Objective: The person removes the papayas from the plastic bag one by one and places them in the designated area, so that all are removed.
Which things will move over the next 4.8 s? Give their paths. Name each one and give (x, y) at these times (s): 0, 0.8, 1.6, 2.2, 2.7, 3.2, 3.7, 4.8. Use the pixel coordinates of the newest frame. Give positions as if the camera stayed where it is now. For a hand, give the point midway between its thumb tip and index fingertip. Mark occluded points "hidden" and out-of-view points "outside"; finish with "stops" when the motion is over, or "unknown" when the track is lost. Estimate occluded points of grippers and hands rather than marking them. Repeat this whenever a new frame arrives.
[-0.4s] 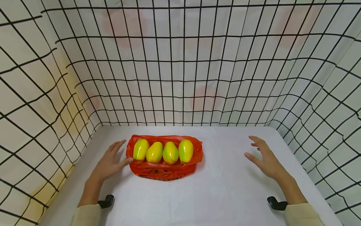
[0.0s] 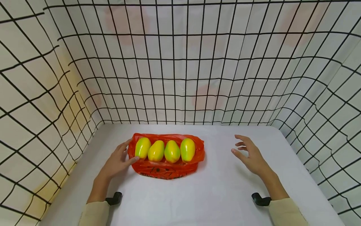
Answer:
yellow-green papaya: (188, 149) (188, 149) (188, 148) (187, 149) (189, 148) (194, 144) (203, 144) (217, 149)
right hand: (235, 143) (206, 144) (190, 146) (187, 149) (190, 147) (196, 144) (205, 144) (220, 148)

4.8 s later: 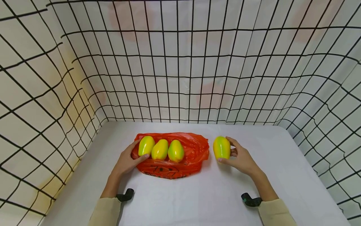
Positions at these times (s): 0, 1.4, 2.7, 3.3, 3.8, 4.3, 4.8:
yellow-green papaya: (222, 149) (219, 153) (216, 155) stops
right hand: (224, 148) (221, 152) (226, 145) (228, 140) (224, 137) (216, 137) (203, 139)

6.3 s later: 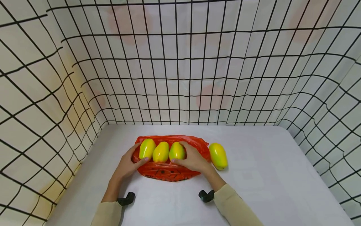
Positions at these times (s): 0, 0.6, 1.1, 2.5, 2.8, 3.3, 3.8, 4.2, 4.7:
yellow papaya with green patch: (177, 153) (177, 152) (181, 150) (199, 147) (204, 146) (213, 144) (223, 144) (232, 145) (236, 149)
right hand: (178, 150) (177, 151) (182, 148) (199, 146) (205, 144) (214, 143) (224, 143) (233, 143) (237, 148)

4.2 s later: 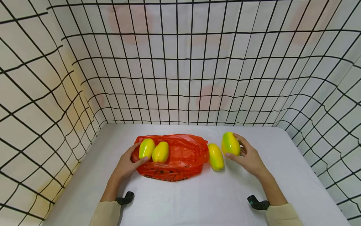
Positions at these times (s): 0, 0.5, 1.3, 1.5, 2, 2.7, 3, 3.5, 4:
yellow papaya with green patch: (231, 145) (235, 150) (232, 155) stops
right hand: (232, 143) (236, 148) (232, 154) (232, 154) (234, 152) (241, 143) (238, 141) (227, 139) (213, 139)

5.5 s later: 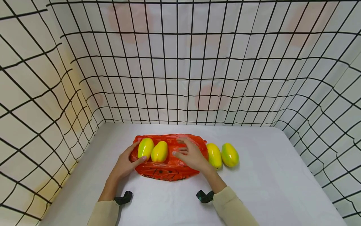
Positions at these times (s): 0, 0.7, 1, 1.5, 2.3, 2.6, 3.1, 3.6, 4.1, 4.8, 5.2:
yellow papaya: (160, 152) (160, 152) (160, 152) (160, 152) (160, 152) (162, 151) (167, 151) (174, 149) (187, 147) (221, 144) (237, 145)
right hand: (177, 145) (169, 147) (167, 148) (162, 149) (160, 149) (162, 148) (168, 147) (175, 146) (188, 143) (222, 140) (238, 141)

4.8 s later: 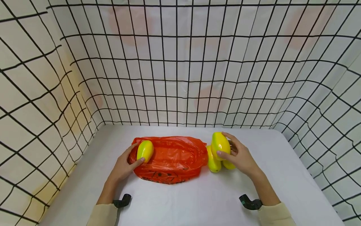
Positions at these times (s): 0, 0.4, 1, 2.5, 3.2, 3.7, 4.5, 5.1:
yellow papaya: (221, 146) (236, 147) (246, 149) (247, 158) stops
right hand: (222, 142) (237, 143) (246, 145) (248, 154) (247, 155) (248, 154) (257, 145) (252, 142)

